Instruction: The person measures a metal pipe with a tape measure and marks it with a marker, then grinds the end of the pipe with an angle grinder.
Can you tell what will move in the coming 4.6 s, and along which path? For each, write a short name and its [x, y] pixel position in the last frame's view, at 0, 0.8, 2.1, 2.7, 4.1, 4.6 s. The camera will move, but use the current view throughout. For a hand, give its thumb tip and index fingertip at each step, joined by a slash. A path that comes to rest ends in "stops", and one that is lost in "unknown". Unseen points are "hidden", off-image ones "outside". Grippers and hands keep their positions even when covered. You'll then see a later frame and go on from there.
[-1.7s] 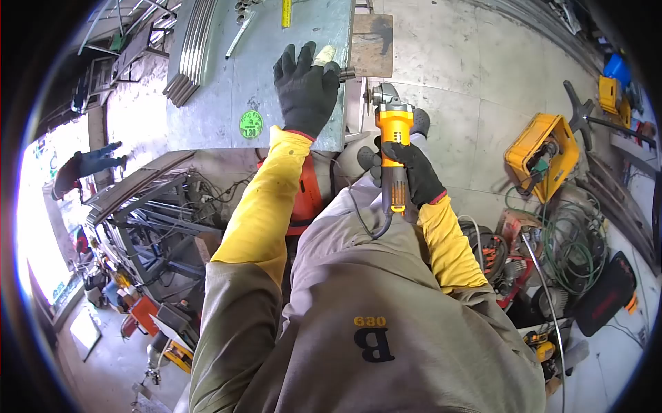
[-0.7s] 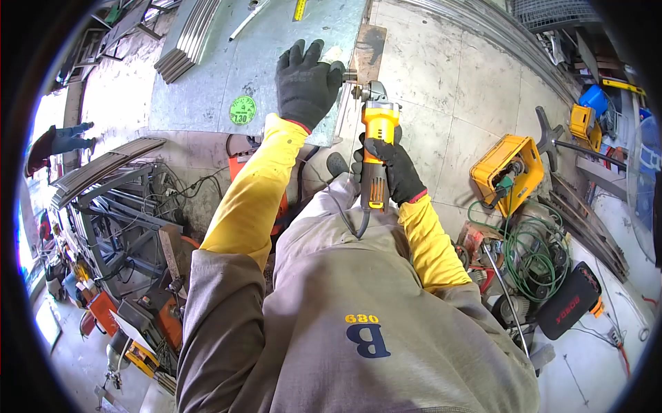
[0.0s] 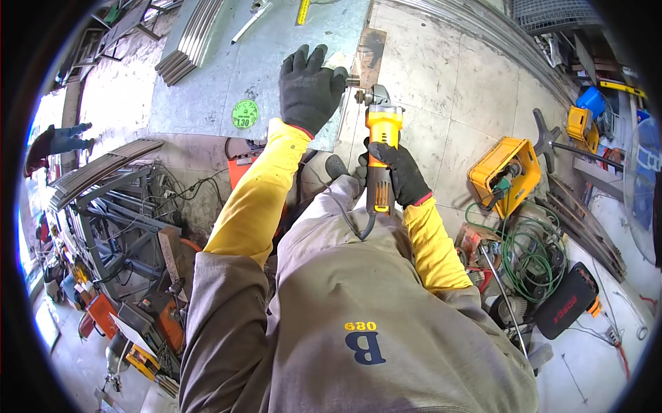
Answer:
left hand: [341, 73]/[326, 75] [340, 72]/[326, 71] [339, 74]/[327, 69] [335, 100]/[330, 79] [341, 69]/[331, 57] [342, 54]/[332, 39]

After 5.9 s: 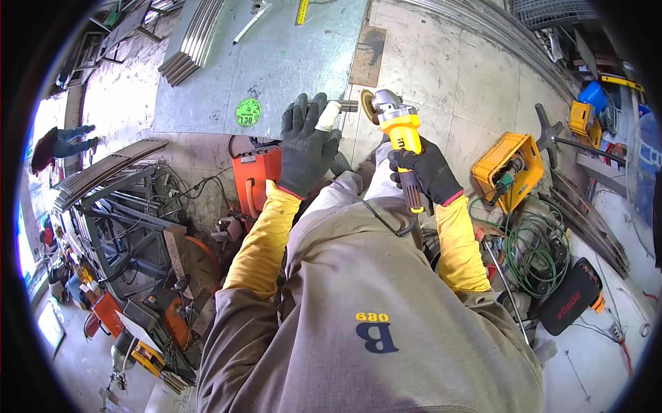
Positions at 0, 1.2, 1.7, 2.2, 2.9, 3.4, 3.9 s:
yellow angle grinder: [403, 141] [398, 133] [394, 123] [389, 117] [394, 122] [410, 132] [405, 145]
short steel pipe: [344, 105] [346, 87] [349, 74] [345, 66] [344, 67] [345, 83] [346, 108]
left hand: [335, 132]/[332, 106] [341, 89]/[331, 82] [343, 62]/[342, 42] [347, 41]/[340, 25] [342, 46]/[335, 29] [329, 91]/[343, 71] [338, 122]/[337, 100]
right hand: [394, 152]/[394, 146] [384, 146]/[389, 137] [380, 135]/[385, 125] [374, 129]/[376, 120] [384, 131]/[380, 126] [397, 140]/[397, 137] [391, 158]/[395, 150]

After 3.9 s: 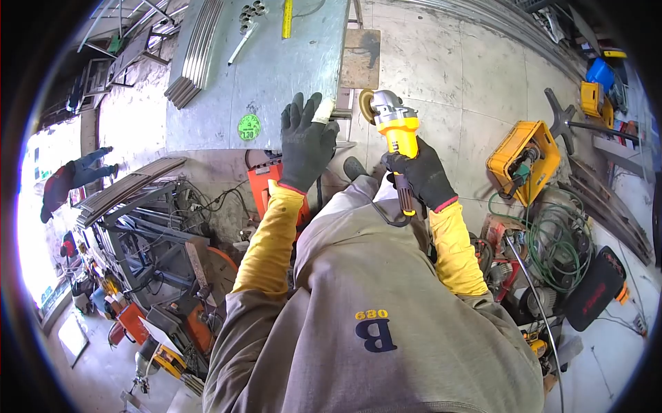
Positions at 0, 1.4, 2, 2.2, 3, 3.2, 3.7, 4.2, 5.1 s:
yellow angle grinder: [400, 142] [394, 134] [391, 127] [391, 127] [386, 136] [385, 138] [384, 139] [382, 128] [423, 120]
short steel pipe: [337, 114] [343, 93] [343, 81] [341, 78] [345, 87] [347, 89] [346, 86] [344, 78] [324, 71]
left hand: [331, 128]/[327, 106] [338, 83]/[329, 70] [341, 56]/[330, 39] [340, 49]/[329, 34] [338, 74]/[326, 58] [337, 79]/[325, 65] [337, 72]/[323, 57] [337, 56]/[322, 40] [322, 81]/[312, 54]
right hand: [386, 157]/[392, 149] [379, 149]/[392, 140] [375, 141]/[384, 129] [377, 142]/[386, 132] [381, 143]/[374, 146] [380, 146]/[373, 148] [378, 147]/[372, 149] [375, 137]/[370, 137] [417, 122]/[409, 124]

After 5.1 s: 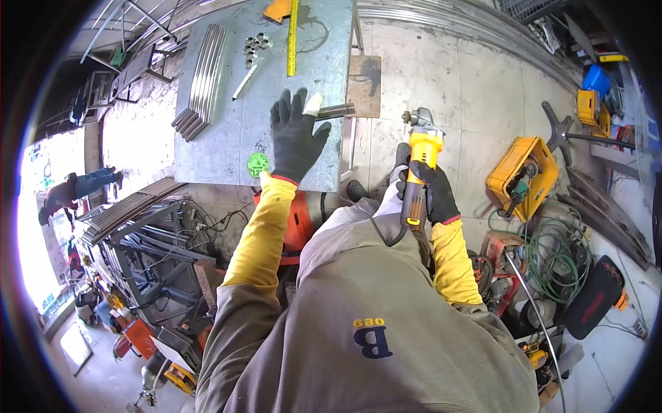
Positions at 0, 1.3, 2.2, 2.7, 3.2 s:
yellow angle grinder: [422, 160] [394, 173] [395, 174] [401, 176] [403, 181]
short steel pipe: [329, 113] [235, 215] [240, 229] [255, 220] [235, 250]
left hand: [327, 122]/[317, 96] [248, 241]/[236, 210] [256, 244]/[228, 223] [262, 233]/[238, 216] [233, 267]/[252, 241]
right hand: [416, 163]/[409, 163] [385, 185]/[388, 170] [384, 185]/[387, 172] [389, 185]/[391, 173] [394, 189]/[394, 179]

